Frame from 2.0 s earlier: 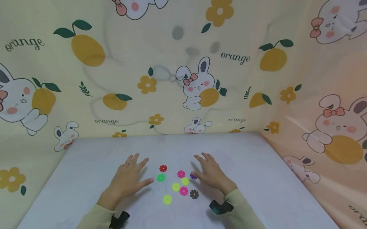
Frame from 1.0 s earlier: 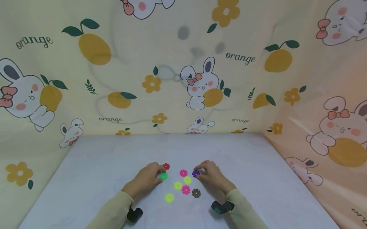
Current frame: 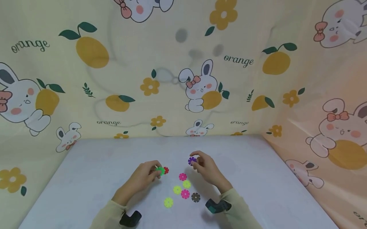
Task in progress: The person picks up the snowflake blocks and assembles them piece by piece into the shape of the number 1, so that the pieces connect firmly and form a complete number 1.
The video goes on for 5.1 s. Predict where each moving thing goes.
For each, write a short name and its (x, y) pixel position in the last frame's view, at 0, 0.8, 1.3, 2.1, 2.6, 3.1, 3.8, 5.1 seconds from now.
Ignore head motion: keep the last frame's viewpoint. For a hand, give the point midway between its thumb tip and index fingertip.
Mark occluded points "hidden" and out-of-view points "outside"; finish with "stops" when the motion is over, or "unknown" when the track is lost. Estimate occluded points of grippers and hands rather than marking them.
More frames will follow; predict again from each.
purple snowflake block: (192, 161) (182, 164) (176, 168) (173, 173) (172, 175) (171, 172) (171, 172) (165, 170)
right hand: (194, 160) (184, 163) (178, 168) (175, 172) (174, 173) (173, 170) (174, 170) (187, 167)

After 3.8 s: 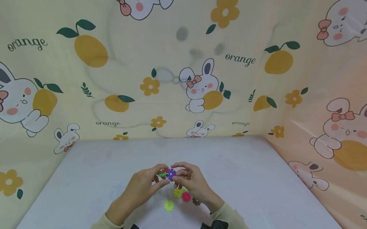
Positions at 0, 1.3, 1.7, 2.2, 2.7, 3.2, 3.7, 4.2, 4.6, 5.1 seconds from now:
green snowflake block: (163, 175) (157, 175) (156, 173) (154, 171) (156, 174) (156, 172) (157, 173) stops
purple snowflake block: (171, 174) (165, 172) (165, 171) (161, 171) (164, 173) stops
pink snowflake block: (184, 179) (184, 179) (184, 179) (184, 179) (184, 181) (185, 174) (180, 169) (176, 171) (174, 172) (173, 173)
right hand: (175, 172) (188, 168) (188, 172) (187, 177) (185, 180) (187, 170) (182, 167) (178, 170) (177, 171) (175, 174)

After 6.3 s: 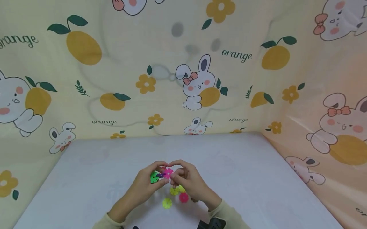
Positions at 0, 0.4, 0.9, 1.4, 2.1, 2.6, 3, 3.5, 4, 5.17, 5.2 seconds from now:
green snowflake block: (155, 177) (153, 177) (143, 171) (142, 171) (143, 170) (143, 171) (143, 171) (145, 172) stops
purple snowflake block: (161, 176) (160, 175) (150, 168) (149, 167) (150, 167) (150, 167) (151, 167) stops
pink snowflake block: (168, 172) (168, 174) (158, 167) (157, 165) (157, 165) (158, 167) (158, 166) (160, 167) stops
red snowflake block: (164, 170) (164, 170) (164, 170) (164, 170) (165, 173) (170, 167) (172, 162) (170, 166) (169, 166) stops
left hand: (173, 172) (172, 174) (164, 167) (162, 165) (163, 166) (163, 167) (163, 167) (165, 168) stops
right hand: (172, 170) (175, 167) (178, 168) (169, 169) (168, 173) (172, 166) (175, 162) (173, 164) stops

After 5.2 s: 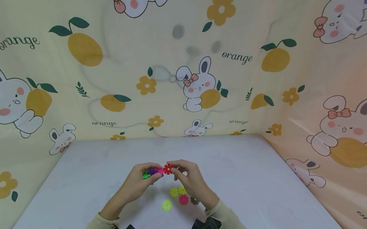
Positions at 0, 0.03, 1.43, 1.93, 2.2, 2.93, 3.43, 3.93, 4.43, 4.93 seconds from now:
purple snowflake block: (153, 171) (153, 171) (154, 173) (154, 174) (152, 175) (150, 177) (145, 175) stops
pink snowflake block: (161, 171) (161, 171) (161, 171) (161, 172) (159, 174) (157, 176) (153, 171) stops
red snowflake block: (168, 169) (168, 169) (169, 170) (168, 171) (166, 173) (165, 175) (160, 169) stops
right hand: (172, 167) (171, 167) (172, 167) (172, 168) (170, 170) (169, 172) (174, 170) (174, 184) (175, 192) (176, 187)

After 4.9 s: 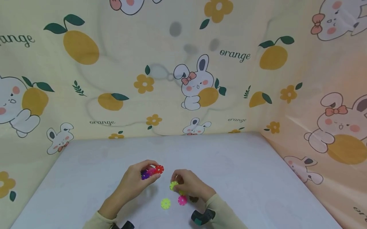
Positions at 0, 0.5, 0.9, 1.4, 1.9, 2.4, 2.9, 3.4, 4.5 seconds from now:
yellow snowflake block: (174, 186) (174, 169) (171, 167) (169, 167) (169, 168) stops
right hand: (175, 186) (175, 171) (173, 166) (171, 167) (171, 167) stops

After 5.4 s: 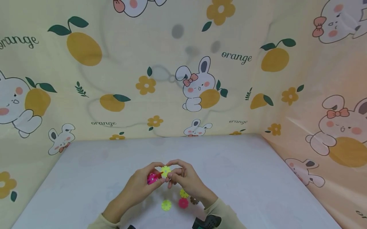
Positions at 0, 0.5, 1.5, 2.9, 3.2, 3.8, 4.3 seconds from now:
brown snowflake block: (194, 200) (194, 200) (194, 200) (194, 198) (193, 194) (189, 176) (185, 164)
right hand: (170, 169) (170, 171) (179, 178) (197, 197) (196, 195) (189, 172) (187, 162)

